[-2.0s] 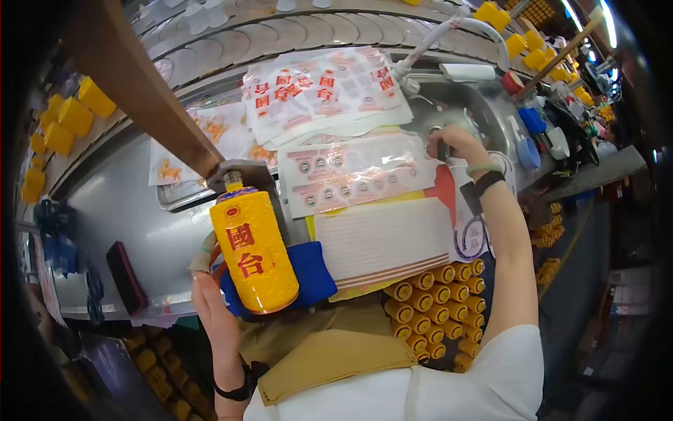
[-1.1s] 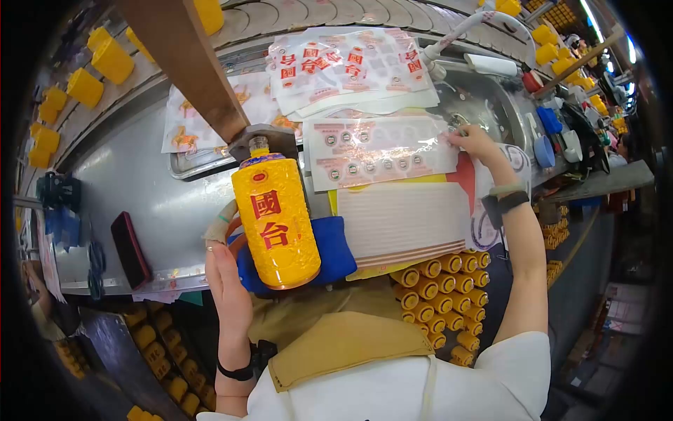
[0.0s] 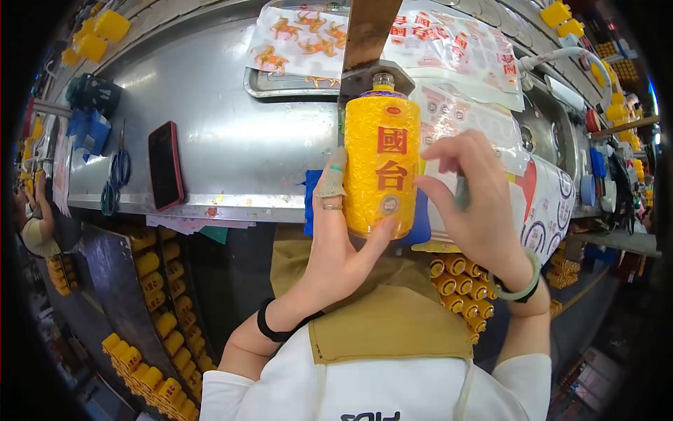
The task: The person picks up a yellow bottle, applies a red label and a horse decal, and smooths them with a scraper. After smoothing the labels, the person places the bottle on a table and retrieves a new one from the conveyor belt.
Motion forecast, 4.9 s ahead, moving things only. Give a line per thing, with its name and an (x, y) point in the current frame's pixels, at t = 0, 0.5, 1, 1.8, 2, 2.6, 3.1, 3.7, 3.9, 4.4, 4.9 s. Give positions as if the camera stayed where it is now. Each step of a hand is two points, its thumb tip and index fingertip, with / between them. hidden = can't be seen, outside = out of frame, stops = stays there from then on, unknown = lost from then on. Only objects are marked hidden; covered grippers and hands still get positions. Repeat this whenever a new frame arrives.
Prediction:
green and black scraper: (462, 192) (441, 204) (439, 206) (442, 202) (441, 201) (443, 201) (441, 202) (441, 201) (441, 200) (433, 175) (415, 221)
left hand: (388, 223)/(344, 160) (369, 218)/(340, 153) (367, 225)/(339, 155) unknown
right hand: (421, 188)/(430, 163) (394, 207)/(414, 190) (394, 206)/(416, 191) (399, 197)/(416, 187) (397, 201)/(415, 186) (400, 199)/(416, 185) (394, 204)/(415, 185) (394, 203)/(415, 184) (394, 203)/(416, 184) (438, 185)/(433, 157) (414, 262)/(399, 259)

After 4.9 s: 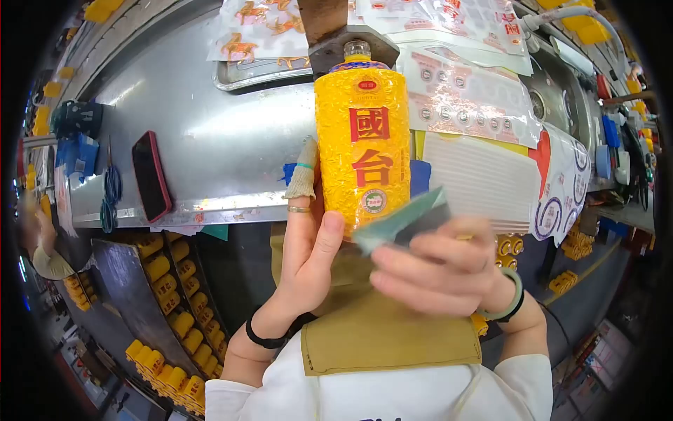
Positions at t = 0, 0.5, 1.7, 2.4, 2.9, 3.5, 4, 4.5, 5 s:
green and black scraper: (407, 222) (449, 214) (440, 215) (386, 238) (406, 209) (411, 253) (418, 253) (428, 253) (420, 260)
round seal decal: (373, 201) (375, 200) (371, 198) (394, 194) (393, 194) (393, 195) (383, 195) (372, 195) (385, 194)
left hand: (344, 214)/(314, 147) (365, 234)/(311, 154) (378, 234)/(386, 215) (365, 221)/(313, 151) (374, 223)/(307, 153) (375, 222)/(320, 150) (372, 222)/(325, 154) (365, 223)/(318, 159) (373, 222)/(327, 155)
right hand: (408, 271)/(387, 272) (458, 203)/(455, 186) (453, 198)/(450, 181) (402, 265)/(386, 261) (421, 257)/(404, 246) (414, 244)/(425, 227) (421, 239)/(430, 225) (435, 239)/(442, 224) (422, 249)/(433, 232)

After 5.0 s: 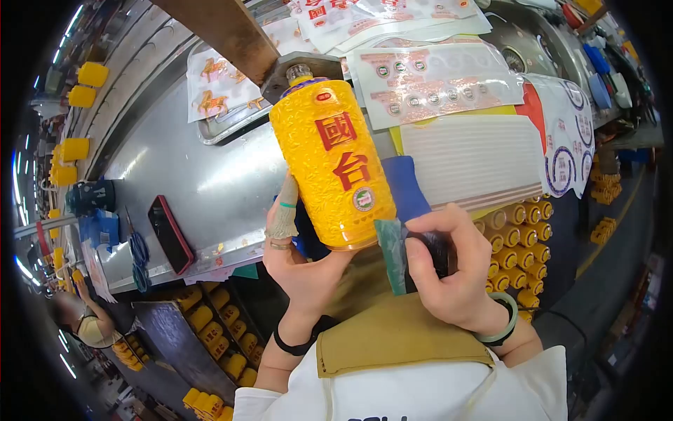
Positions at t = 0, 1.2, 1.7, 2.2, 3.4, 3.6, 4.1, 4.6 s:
green and black scraper: (408, 255) (317, 145) (304, 69) outside (477, 99) (528, 93) (503, 89) (448, 59)
round seal decal: (363, 199) (342, 209) (342, 213) (371, 200) hidden hidden hidden hidden
left hand: (360, 228)/(297, 179) (351, 230)/(294, 177) (353, 223)/(295, 172) (340, 226)/(297, 186) (383, 225)/(302, 165) (381, 226)/(301, 166) (382, 223)/(296, 162) (328, 239)/(261, 157)
right hand: (408, 243)/(413, 223) (352, 167)/(334, 144) (346, 115)/(319, 93) (347, 0)/outside (481, 102)/(460, 83) (525, 98)/(514, 82) (504, 88)/(479, 68) (454, 69)/(413, 51)

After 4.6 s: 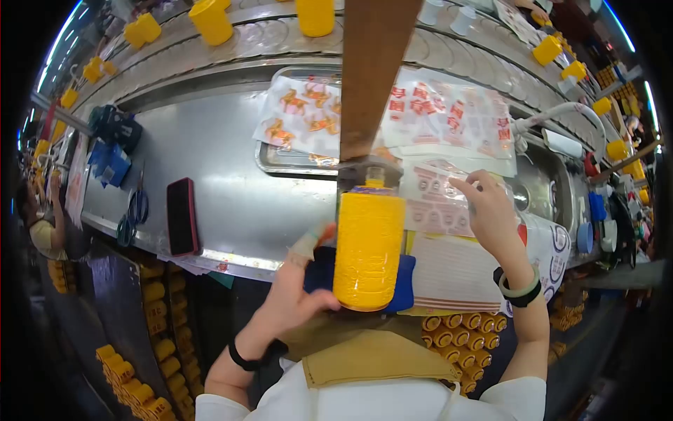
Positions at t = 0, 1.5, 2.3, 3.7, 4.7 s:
green and black scraper: (474, 200) (403, 249) (434, 234) (423, 243) (421, 245)
horse decal: hidden (341, 208) (373, 241) stops
left hand: (350, 298)/(326, 221) (331, 215)/(321, 182) (362, 251)/(344, 203) (355, 239)/(344, 198) (367, 267)/(342, 211)
right hand: (474, 207)/(454, 185) (352, 255)/(367, 205) (406, 225)/(413, 210) (391, 237)/(400, 221) (388, 238)/(401, 223)

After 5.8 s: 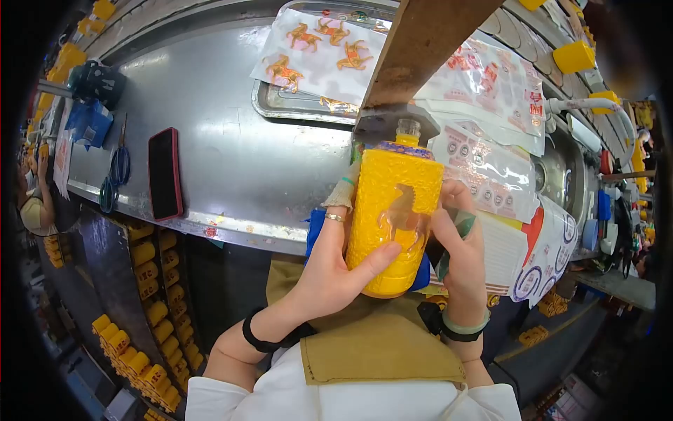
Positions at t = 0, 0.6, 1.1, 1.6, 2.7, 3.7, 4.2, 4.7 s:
green and black scraper: (463, 223) (429, 190) (433, 209) (448, 221) (457, 210) (469, 188) (372, 244) (383, 305)
horse decal: (405, 216) (405, 218) (401, 199) (396, 218) (400, 215) (408, 219) (402, 215) (407, 220)
left hand: (396, 248)/(365, 172) (396, 247)/(362, 170) (398, 298)/(352, 179) (406, 294)/(377, 201) (396, 281)/(374, 206) (407, 312)/(396, 195) (294, 291)/(322, 172) (336, 309)/(337, 184)
right hand: (432, 211)/(438, 192) (459, 197)/(444, 155) (427, 265)/(413, 257) (471, 202)/(478, 182) (411, 212)/(439, 181) (477, 193)/(490, 153) (386, 287)/(353, 272) (395, 311)/(395, 311)

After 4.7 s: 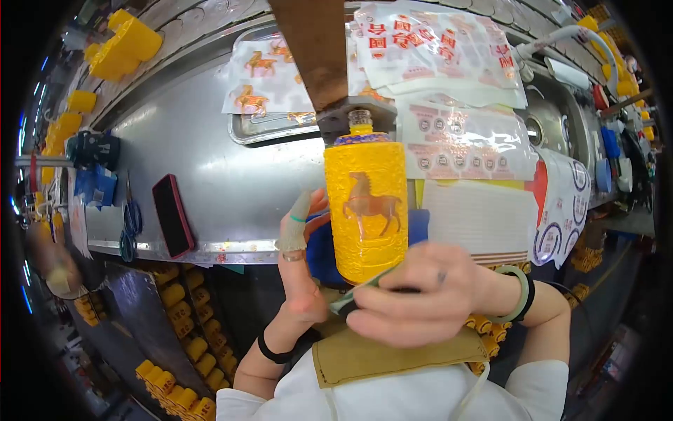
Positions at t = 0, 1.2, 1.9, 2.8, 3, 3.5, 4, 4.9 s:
green and black scraper: (363, 293) (435, 209) (433, 187) (387, 252) (454, 219) (520, 230) (544, 234) (551, 232)
horse decal: (371, 205) (353, 206) (358, 205) (370, 202) (373, 205) (364, 203) (360, 201) (374, 200)
left hand: (304, 298)/(308, 188) (395, 286)/(383, 211) (381, 262)/(333, 193) (380, 267)/(325, 202) (380, 262)/(365, 199) (389, 261)/(347, 198) (386, 260)/(341, 196) (388, 262)/(348, 204)
right hand: (380, 297)/(371, 296) (448, 190)/(445, 172) (441, 183)/(437, 160) (403, 275)/(385, 274) (455, 227)/(457, 200) (562, 237)/(565, 213) (548, 228)/(548, 218) (546, 225)/(548, 221)

